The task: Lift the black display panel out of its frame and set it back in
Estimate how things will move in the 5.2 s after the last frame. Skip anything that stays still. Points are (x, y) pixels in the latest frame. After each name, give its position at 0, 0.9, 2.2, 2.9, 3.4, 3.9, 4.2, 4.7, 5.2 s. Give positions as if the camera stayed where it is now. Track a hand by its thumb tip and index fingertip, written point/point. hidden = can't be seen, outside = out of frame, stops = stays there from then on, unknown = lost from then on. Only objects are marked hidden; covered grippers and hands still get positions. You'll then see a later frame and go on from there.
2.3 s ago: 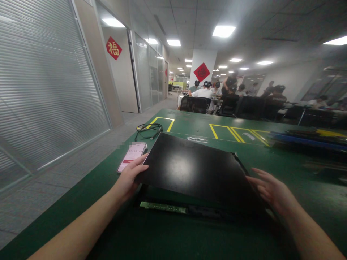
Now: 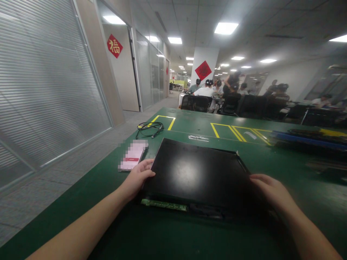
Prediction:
left hand: (157, 175)/(158, 163) (160, 168)/(162, 158) (159, 177)/(159, 168) (161, 181)/(161, 166) (153, 198)/(165, 179) (153, 198)/(165, 190) (153, 197)/(165, 190) (154, 197)/(165, 191) (155, 177)/(156, 165)
right hand: (253, 178)/(249, 179) (254, 179)/(251, 180) (254, 179)/(251, 181) (254, 178)/(251, 181) (250, 179)/(246, 176) (247, 181)/(242, 179) (247, 181)/(241, 180) (247, 181)/(241, 179) (255, 179)/(250, 178)

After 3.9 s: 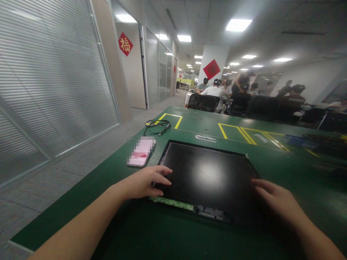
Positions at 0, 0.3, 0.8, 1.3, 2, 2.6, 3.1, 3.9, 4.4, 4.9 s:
left hand: (160, 195)/(172, 187) (160, 194)/(172, 188) (161, 194)/(172, 189) (161, 174)/(163, 163) (159, 169)/(165, 166) (164, 167)/(165, 157) (161, 164)/(161, 156) (169, 167)/(169, 159) (164, 169)/(172, 159) (166, 168)/(170, 156)
right hand: (256, 186)/(250, 183) (256, 186)/(250, 184) (256, 186)/(249, 183) (265, 184)/(260, 183) (264, 187)/(258, 186) stops

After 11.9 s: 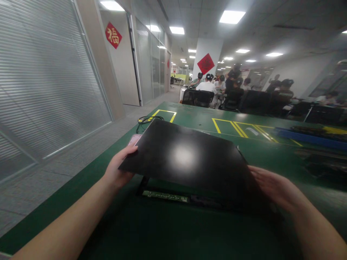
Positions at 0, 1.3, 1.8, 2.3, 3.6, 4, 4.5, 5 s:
black display panel: (191, 160) (199, 166) (200, 166) (200, 165) (199, 167) (200, 167) (200, 166) (200, 170)
left hand: (142, 147)/(148, 138) (157, 159)/(160, 149) (160, 159)/(160, 150) (156, 161)/(161, 151) (158, 165)/(161, 152) (158, 164)/(160, 151) (157, 160)/(159, 149) (154, 165)/(158, 157)
right hand: (254, 172)/(248, 165) (261, 168)/(257, 168) (258, 168)/(254, 172) (256, 169)/(254, 173) (255, 174)/(254, 178) stops

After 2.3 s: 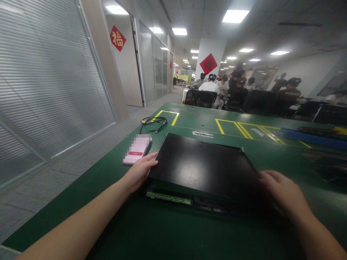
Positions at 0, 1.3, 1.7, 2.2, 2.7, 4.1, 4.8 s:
left hand: (160, 162)/(165, 152) (162, 166)/(165, 153) (161, 166)/(164, 152) (160, 161)/(163, 150) (158, 166)/(162, 158) (162, 176)/(164, 161) (156, 189)/(168, 173)
right hand: (262, 172)/(260, 175) (261, 176)/(260, 181) (262, 176)/(260, 181) (262, 177)/(260, 181) (262, 176)/(260, 181) (261, 176)/(259, 181) (249, 179)/(243, 176)

